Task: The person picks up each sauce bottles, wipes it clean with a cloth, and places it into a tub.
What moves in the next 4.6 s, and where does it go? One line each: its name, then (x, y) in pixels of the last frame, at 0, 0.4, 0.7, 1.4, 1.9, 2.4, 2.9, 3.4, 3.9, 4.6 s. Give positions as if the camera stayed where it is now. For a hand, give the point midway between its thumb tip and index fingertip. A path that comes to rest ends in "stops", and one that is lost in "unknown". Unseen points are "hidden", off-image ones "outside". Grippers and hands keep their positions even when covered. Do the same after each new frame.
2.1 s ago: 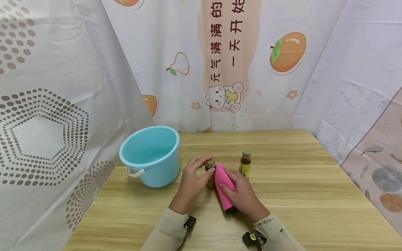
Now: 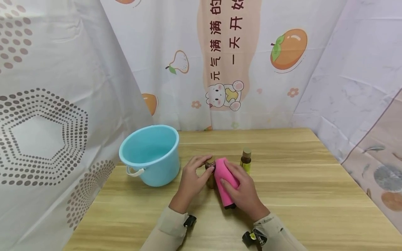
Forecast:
pink cloth: (225, 183) (224, 183) (224, 185) (224, 190) (224, 190) (224, 186) (224, 182) (224, 184) (223, 186) (222, 191)

